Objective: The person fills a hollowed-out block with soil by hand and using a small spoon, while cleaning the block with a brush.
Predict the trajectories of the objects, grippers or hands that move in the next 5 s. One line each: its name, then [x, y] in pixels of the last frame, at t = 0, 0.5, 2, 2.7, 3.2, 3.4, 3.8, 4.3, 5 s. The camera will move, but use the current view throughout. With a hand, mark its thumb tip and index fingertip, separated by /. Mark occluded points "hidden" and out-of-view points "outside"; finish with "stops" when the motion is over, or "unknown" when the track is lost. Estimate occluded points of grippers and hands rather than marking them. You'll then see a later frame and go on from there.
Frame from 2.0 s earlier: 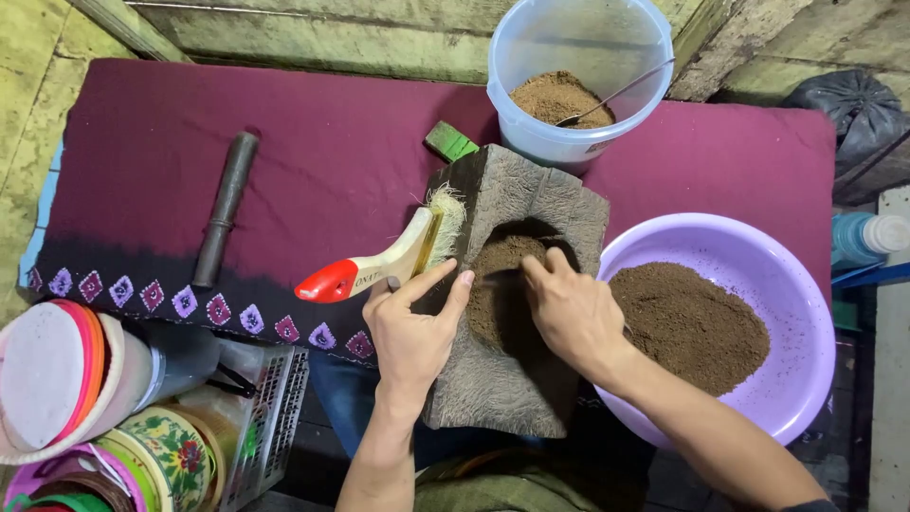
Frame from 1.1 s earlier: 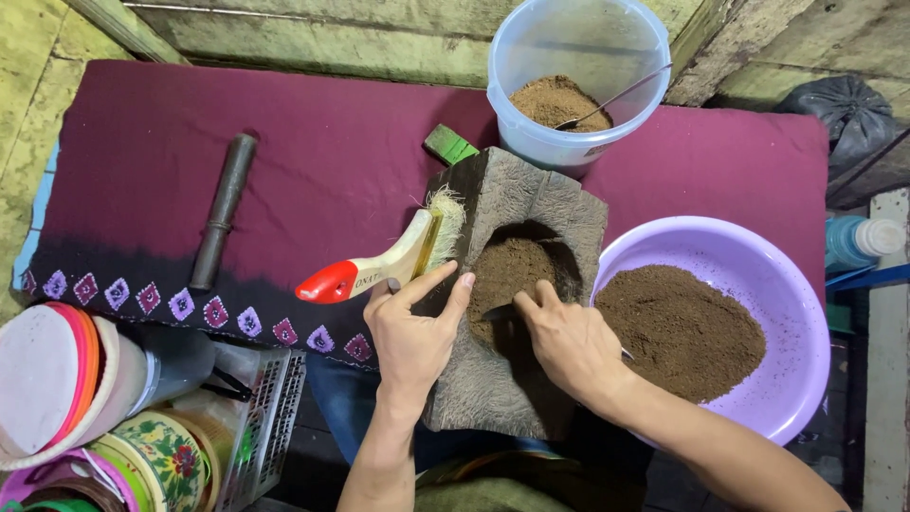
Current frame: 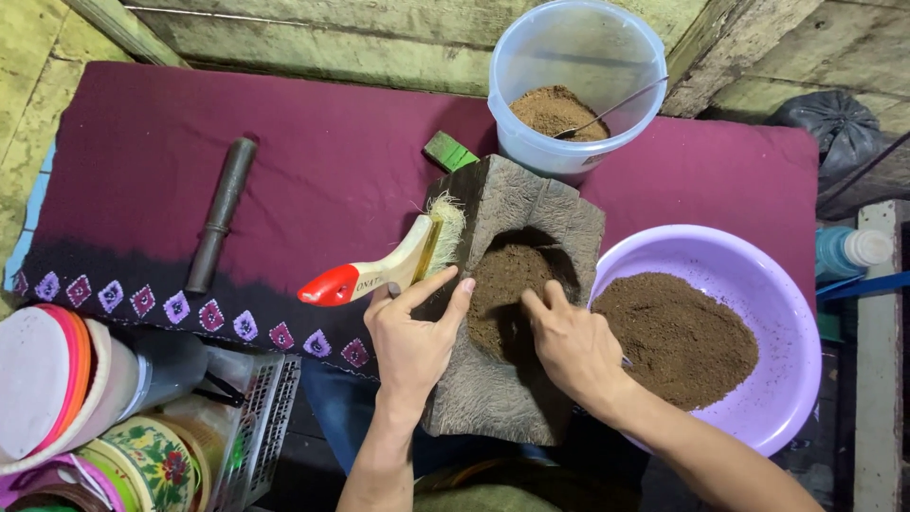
small metal spoon: [523, 306] [513, 312] [520, 306] [504, 252] [501, 266] [500, 272] [498, 285] [494, 284] [489, 282]
right hand: [539, 316]/[529, 309] [533, 323]/[522, 316] [539, 316]/[529, 312] [524, 269]/[519, 264] [523, 283]/[514, 263] [512, 288]/[505, 269] [525, 299]/[514, 279] [530, 319]/[517, 302] [511, 294]/[499, 275]

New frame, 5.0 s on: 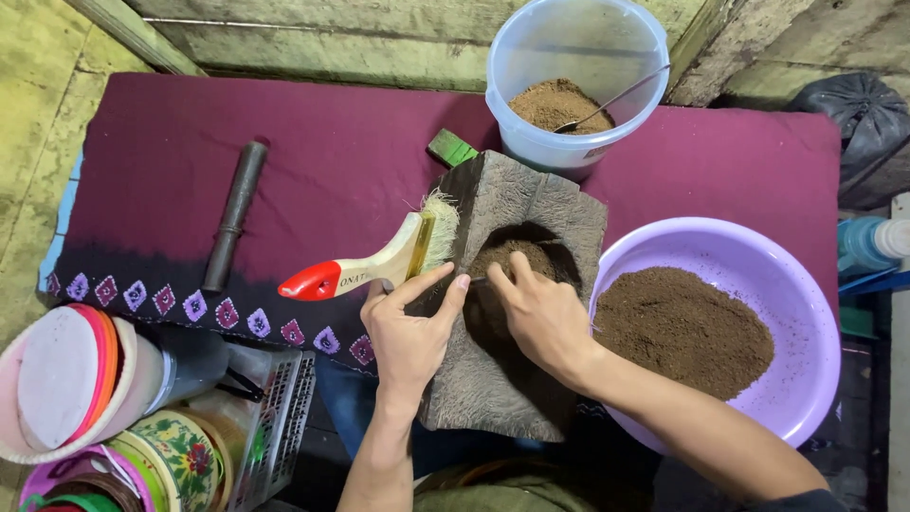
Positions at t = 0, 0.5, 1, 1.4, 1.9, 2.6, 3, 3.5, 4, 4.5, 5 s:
paintbrush with red-tipped cream handle: [381, 265] [382, 266] [378, 263] [378, 269] [490, 344] [567, 299] [626, 295] [461, 292] [419, 299] [401, 290] [398, 285]
small metal spoon: [488, 280] [530, 290] [527, 327] [513, 329] [558, 316] [714, 341] [727, 343] [668, 324] [538, 249] [510, 273] hidden
left hand: [472, 277]/[454, 260] [473, 278]/[456, 261] [470, 276]/[452, 259] [468, 281]/[448, 264] [493, 401]/[517, 389] [564, 342]/[563, 306] [573, 359]/[606, 353] [511, 312]/[526, 297] [449, 305]/[460, 284] [477, 304]/[451, 273] [479, 298]/[465, 285]
right hand: [510, 291]/[498, 273] [560, 305]/[537, 288] [547, 332]/[541, 327] [536, 334]/[539, 332] [562, 326]/[571, 330] [731, 360]/[730, 343] [733, 359]/[738, 342] [674, 339]/[674, 319] [571, 279]/[552, 251] [545, 298]/[524, 268] [534, 312]/[515, 287]

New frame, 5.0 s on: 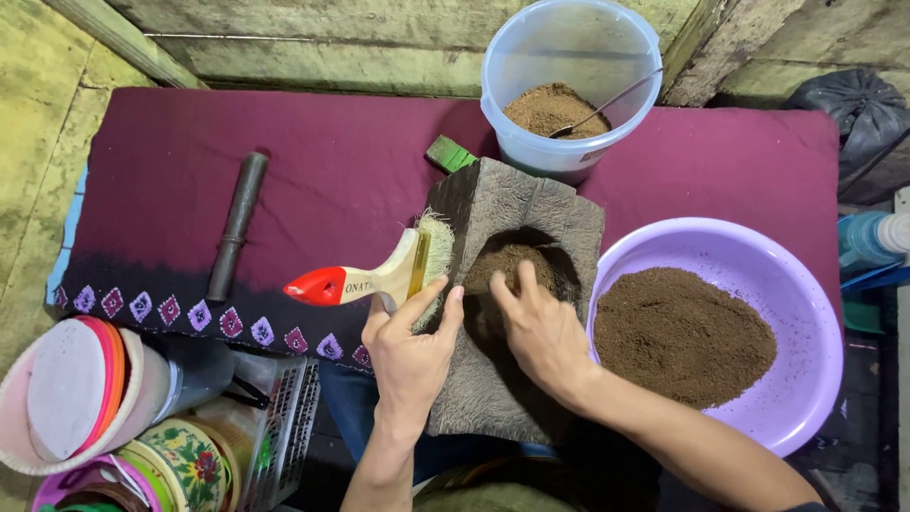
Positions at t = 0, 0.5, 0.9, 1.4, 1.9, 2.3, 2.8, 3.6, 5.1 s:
paintbrush with red-tipped cream handle: [381, 279] [385, 278] [385, 278] [382, 278] [378, 279] [376, 279] [374, 279] [377, 279] [564, 300]
small metal spoon: hidden hidden hidden hidden hidden [479, 287] [476, 281] [507, 313] [714, 334]
left hand: [460, 290]/[446, 277] [461, 288]/[450, 277] [461, 289]/[450, 278] [461, 288]/[449, 277] [461, 289]/[446, 277] [462, 291]/[448, 280] [458, 289]/[445, 280] [458, 290]/[445, 284] [567, 344]/[561, 303]
right hand: [520, 305]/[501, 281] [517, 313]/[498, 293] [508, 321]/[489, 304] [508, 321]/[488, 306] [512, 315]/[487, 301] [506, 294]/[487, 276] [500, 294]/[487, 274] [538, 318]/[518, 311] [712, 347]/[724, 369]

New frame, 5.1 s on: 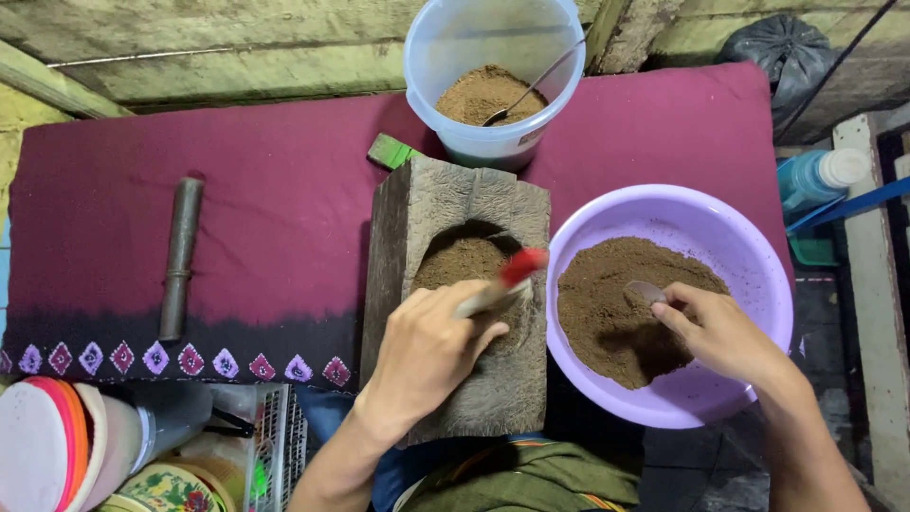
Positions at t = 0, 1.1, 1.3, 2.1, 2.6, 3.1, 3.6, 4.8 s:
paintbrush with red-tipped cream handle: [495, 289] [366, 221] [363, 220] [349, 230] [353, 229] [351, 227] [350, 346] [341, 295]
small metal spoon: [657, 296] [514, 311] [510, 315] [445, 312] [500, 281] [489, 309] [474, 323] [580, 268]
left hand: [504, 332]/[492, 292] [417, 266]/[382, 230] [412, 266]/[391, 231] [404, 264]/[387, 229] [407, 267]/[389, 230] [408, 259]/[389, 217] [412, 295]/[399, 289] [423, 260]/[378, 219]
right hand: [656, 308]/[669, 328] [544, 327]/[524, 306] [542, 324]/[517, 310] [471, 309]/[455, 308] [527, 284]/[502, 276] [511, 315]/[509, 309] [500, 326]/[513, 329] [604, 287]/[587, 263]

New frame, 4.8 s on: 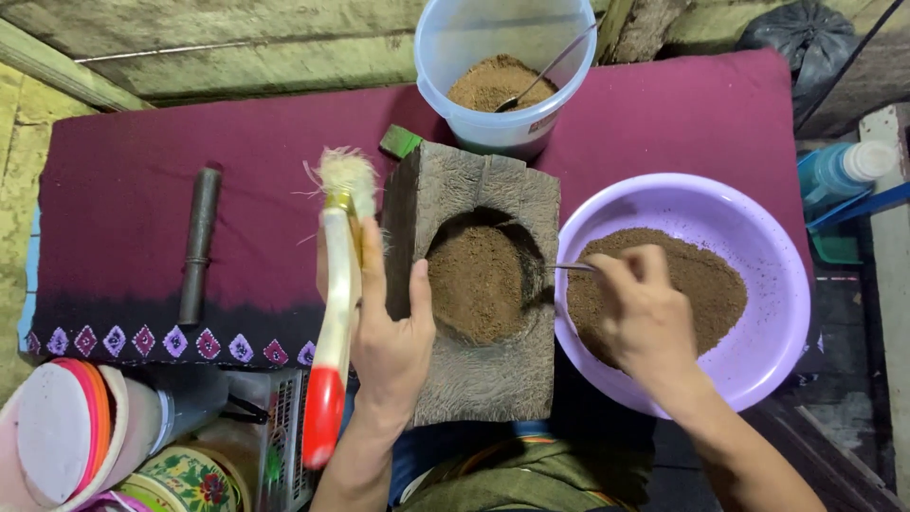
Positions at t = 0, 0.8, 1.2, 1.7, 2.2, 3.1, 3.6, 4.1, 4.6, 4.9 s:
paintbrush with red-tipped cream handle: [338, 292] [375, 217] [375, 212] [367, 216] [365, 217] [363, 215] stops
small metal spoon: [583, 267] [457, 290] [450, 234] [454, 290] [447, 256] [456, 279] [451, 299] [445, 272] [449, 257] [451, 247]
left hand: [421, 258]/[374, 216] [409, 254]/[396, 222] [409, 252]/[397, 221] [404, 251]/[393, 220] [407, 250]/[391, 222] [404, 251]/[389, 222] [403, 247]/[389, 221] stops
right hand: [608, 287]/[590, 262] [495, 304]/[468, 281] [483, 251]/[468, 242] [489, 305]/[470, 292] [482, 277]/[461, 259] [494, 292]/[469, 276] [488, 306]/[470, 297] [480, 287]/[457, 268] [476, 280]/[455, 259] [486, 264]/[466, 246]

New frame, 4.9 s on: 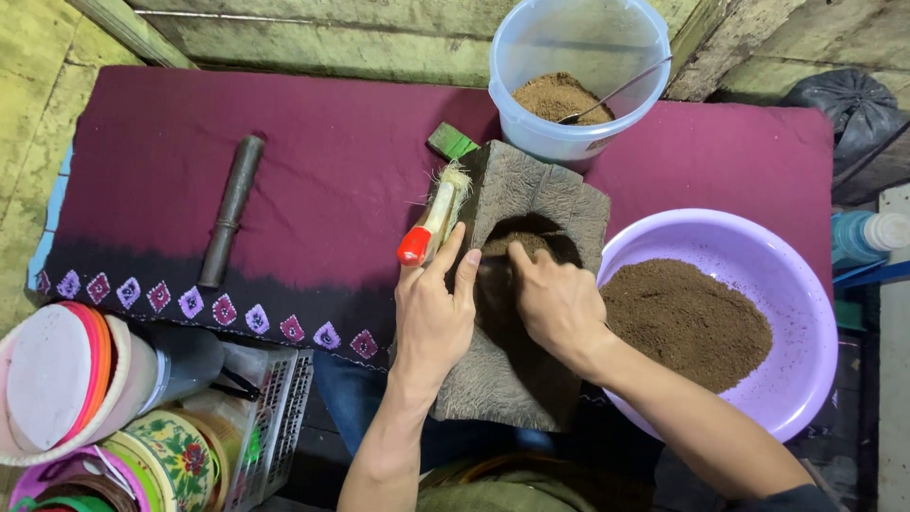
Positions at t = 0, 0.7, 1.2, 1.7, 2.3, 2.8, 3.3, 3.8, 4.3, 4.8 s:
paintbrush with red-tipped cream handle: [437, 212] [437, 218] [434, 217] [541, 308] [543, 280] [462, 216] [466, 213] [456, 215] [450, 219] [448, 221]
small metal spoon: [503, 257] [506, 319] [524, 330] [610, 292] [726, 328] [591, 306] [576, 249] [564, 308] [550, 317] [541, 297]
left hand: [476, 248]/[462, 220] [478, 248]/[464, 220] [478, 253]/[461, 223] [518, 368]/[540, 361] [550, 286]/[548, 244] [514, 269]/[479, 210] [516, 265]/[484, 218] [510, 276]/[480, 232] [520, 268]/[479, 224] [516, 268]/[477, 226]
right hand: [538, 280]/[518, 258] [537, 326]/[532, 320] [533, 335]/[557, 333] [600, 296]/[610, 312] [749, 353]/[745, 341] [596, 313]/[592, 293] [605, 283]/[587, 265] [586, 324]/[575, 315] [586, 341]/[568, 325] [574, 311]/[557, 302]

